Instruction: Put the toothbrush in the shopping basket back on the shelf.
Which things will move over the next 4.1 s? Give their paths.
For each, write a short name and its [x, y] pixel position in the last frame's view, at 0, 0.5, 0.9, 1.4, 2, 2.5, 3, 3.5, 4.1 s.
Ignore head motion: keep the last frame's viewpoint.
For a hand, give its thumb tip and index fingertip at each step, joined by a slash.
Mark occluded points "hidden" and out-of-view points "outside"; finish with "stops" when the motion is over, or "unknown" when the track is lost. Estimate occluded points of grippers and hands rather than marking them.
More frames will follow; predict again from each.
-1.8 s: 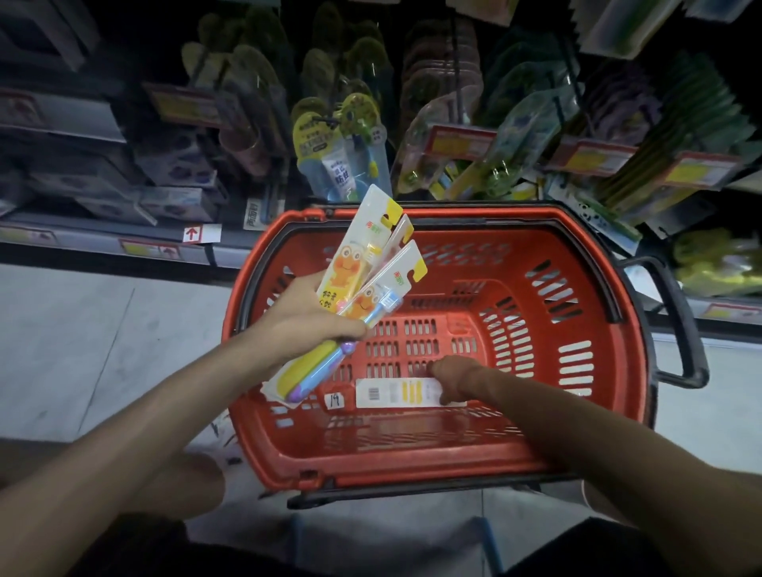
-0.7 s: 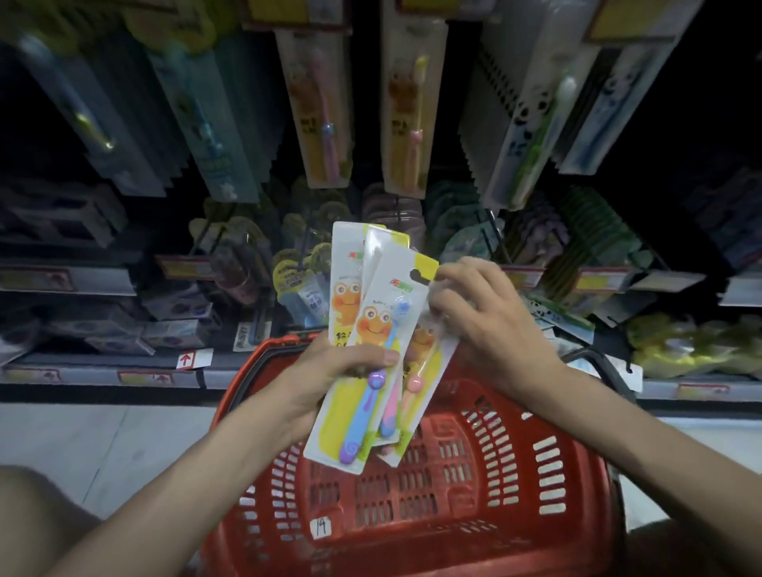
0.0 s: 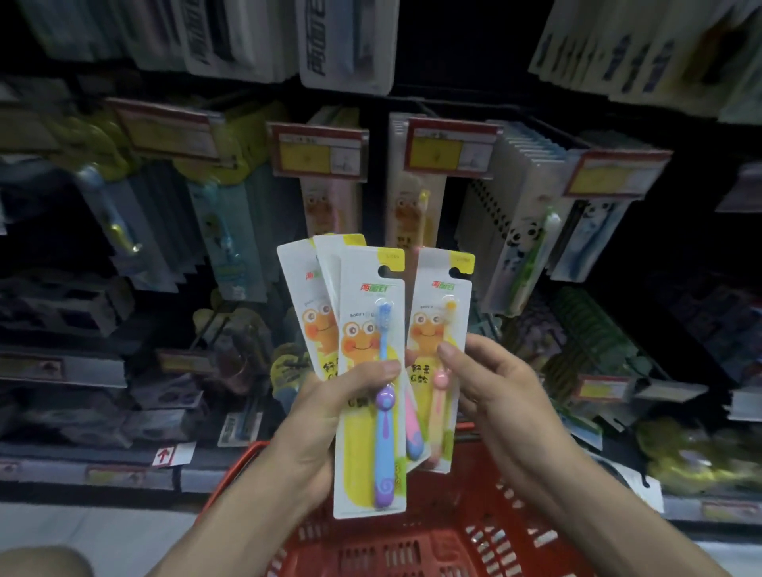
yellow toothbrush in frog pack: [437, 357] [365, 268] [368, 235] [379, 233] [324, 228] stops
blue toothbrush in frog pack: [371, 381] [271, 342] [232, 339] [254, 345] [257, 361] [295, 376] [340, 332] [391, 247] [394, 236]
pink toothbrush in frog pack: [402, 387] [294, 266] [287, 258] [303, 260] [298, 263] [304, 303] [310, 342] [316, 343] [331, 339]
yellow toothbrush in frog pack: [317, 333] [260, 293] [260, 289] [275, 293] [276, 307] [303, 329] [261, 332] [265, 331] [282, 324]
left hand: [402, 380]/[417, 365] [341, 343]/[342, 335] [324, 333]/[329, 325] [347, 337]/[343, 324] [355, 346]/[355, 336] [369, 362]/[369, 343] [327, 327]/[345, 337] [328, 323]/[353, 339] [338, 320]/[358, 334]
right hand: [441, 350]/[431, 345] [413, 267]/[408, 258] [425, 230]/[415, 228] [421, 224]/[428, 232] [396, 299]/[396, 292] [353, 345]/[352, 344] [399, 298]/[389, 310] [433, 230]/[430, 225] [438, 224]/[432, 222]

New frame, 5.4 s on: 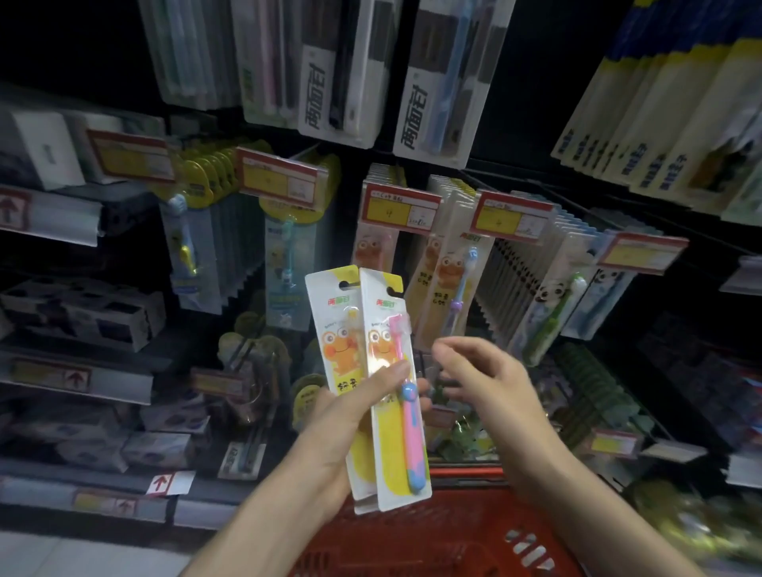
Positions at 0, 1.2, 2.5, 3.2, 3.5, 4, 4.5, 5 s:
pink toothbrush in frog pack: [395, 388] [461, 295] [461, 292] [424, 292] stops
yellow toothbrush in frog pack: [345, 371] [369, 372] [372, 369] [397, 374] [406, 376] [468, 320] [474, 302] [462, 290]
yellow toothbrush in frog pack: hidden hidden [343, 376] [361, 371] [361, 379] [368, 388] [365, 388] [362, 390]
left hand: [409, 372]/[409, 367] [378, 349]/[401, 364] [382, 350]/[400, 364] [412, 363]/[417, 376] [415, 364]/[422, 368] [407, 365]/[407, 368] [403, 367]/[402, 368] [400, 367]/[399, 374]
right hand: [438, 347]/[433, 345] [474, 281]/[473, 276] [460, 293]/[481, 287] [428, 348]/[417, 348] [422, 342]/[416, 342] [477, 300]/[480, 285] [494, 281]/[502, 268] [481, 274]/[491, 264]

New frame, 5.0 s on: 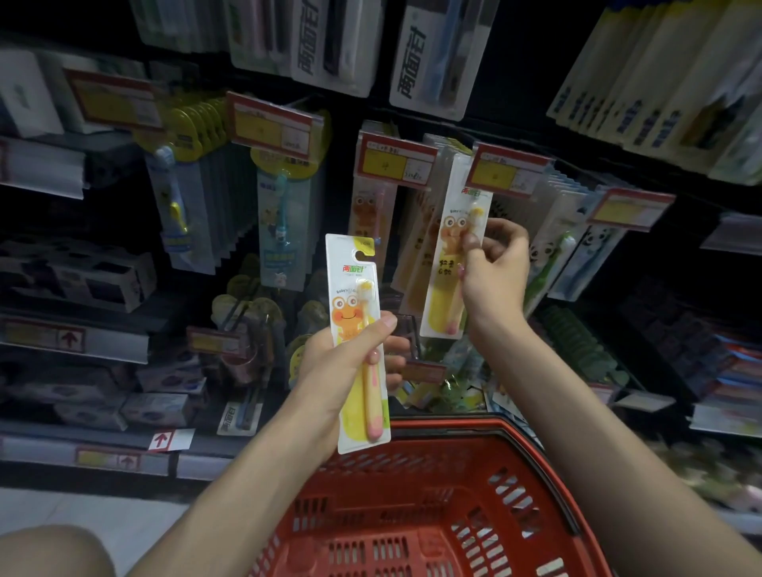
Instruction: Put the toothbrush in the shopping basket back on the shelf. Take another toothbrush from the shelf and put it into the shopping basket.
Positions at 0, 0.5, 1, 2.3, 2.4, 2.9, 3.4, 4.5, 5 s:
yellow toothbrush in frog pack: [358, 343] [357, 345] [363, 342] [392, 341] [396, 334] [454, 256] [455, 251] [451, 242] [451, 242]
left hand: [395, 320]/[394, 327] [392, 320]/[392, 330] [399, 316]/[400, 325] [390, 311]/[415, 304] [393, 308]/[417, 307] [400, 313]/[418, 317] [396, 320]/[415, 324] [398, 396]/[401, 377] [297, 569]/[292, 504]
right hand: [475, 233]/[484, 223] [466, 223]/[474, 219] [471, 229]/[480, 222] [412, 308]/[406, 307] [419, 306]/[410, 303] [476, 237]/[472, 228] [479, 235]/[476, 233] [470, 419]/[475, 382] [527, 556]/[525, 508]

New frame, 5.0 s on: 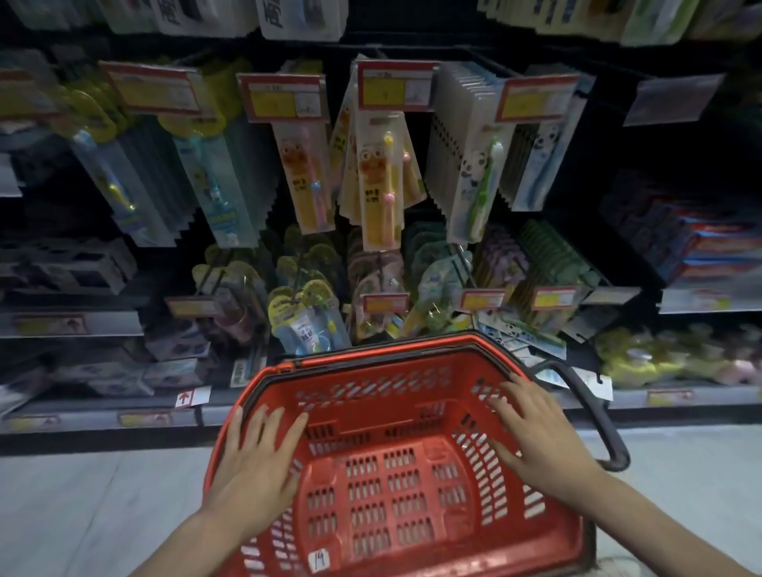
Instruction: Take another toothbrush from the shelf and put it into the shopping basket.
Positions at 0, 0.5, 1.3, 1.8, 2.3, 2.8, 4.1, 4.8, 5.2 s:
bunch of teal toothbrush packs: [220, 167] [220, 167] [220, 167] [220, 167] [220, 167] [219, 160] [190, 168] [177, 263] [133, 317]
left hand: [296, 475]/[290, 429] [268, 463]/[272, 419] [187, 501]/[190, 450] [216, 338]/[203, 302] [216, 193]/[167, 170] [246, 183]/[211, 167] [226, 190]/[201, 171] [175, 242]/[187, 246] [164, 303]/[170, 297]
right hand: [495, 442]/[495, 406] [471, 450]/[477, 418] [368, 456]/[373, 412] [274, 347]/[277, 310] [227, 227]/[264, 165] [217, 221]/[254, 179] [192, 249]/[227, 178] [176, 326]/[209, 265] [135, 374]/[164, 313]

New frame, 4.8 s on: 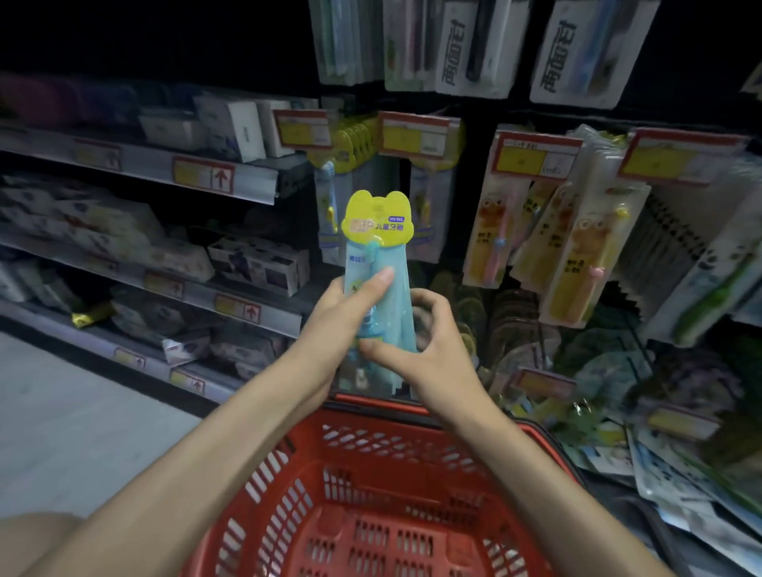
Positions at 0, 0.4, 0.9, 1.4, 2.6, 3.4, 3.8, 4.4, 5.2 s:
bunch of teal toothbrush packs: [377, 289] [323, 327] [289, 295] [271, 298] [266, 280] [246, 272] [228, 265] [218, 254] [209, 259]
bunch of blue toothbrush packs: [339, 184] [339, 184] [339, 184] [340, 195] [335, 204] [318, 217] [321, 220] [301, 207] [304, 253]
left hand: [392, 270]/[385, 275] [356, 323]/[354, 317] [314, 283]/[323, 283] [296, 277]/[304, 286] [291, 260]/[302, 269] [275, 252]/[280, 256] [253, 245]/[261, 245] [250, 236]/[254, 236] [235, 250]/[252, 249]
right hand: [361, 348]/[400, 297] [315, 382]/[347, 330] [314, 247]/[375, 215] [308, 219]/[373, 184] [299, 189]/[350, 179] [287, 200]/[331, 187] [291, 211]/[334, 187] [270, 211]/[319, 188] [275, 278]/[316, 233]

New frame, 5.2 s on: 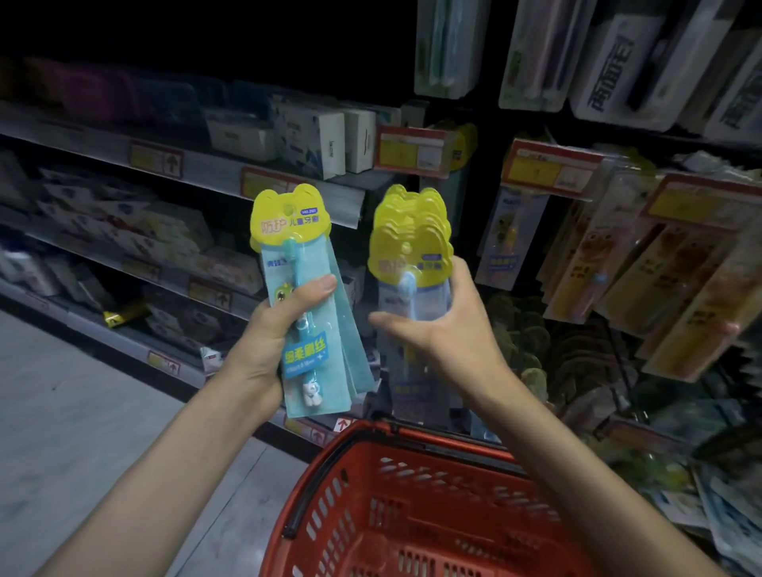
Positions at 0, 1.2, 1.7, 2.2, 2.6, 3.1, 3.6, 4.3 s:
bunch of teal toothbrush packs: [306, 300] [375, 456] [405, 456] [447, 420] [435, 446] [382, 500] [379, 489] [387, 437]
bunch of blue toothbrush packs: [413, 297] outside outside outside stops
pink toothbrush in teal pack: hidden hidden outside outside outside outside outside [510, 452]
left hand: [339, 293]/[343, 284] [410, 468]/[403, 458] [442, 463]/[434, 456] [490, 416]/[473, 413] [479, 446]/[465, 444] [401, 484]/[416, 480] [396, 472]/[408, 466] [419, 419]/[426, 412]
right hand: [372, 321]/[413, 268] outside/[456, 569] outside/[449, 567] [512, 412]/[503, 401] [491, 449]/[483, 461] outside/[463, 569] outside [513, 444]/[506, 444]

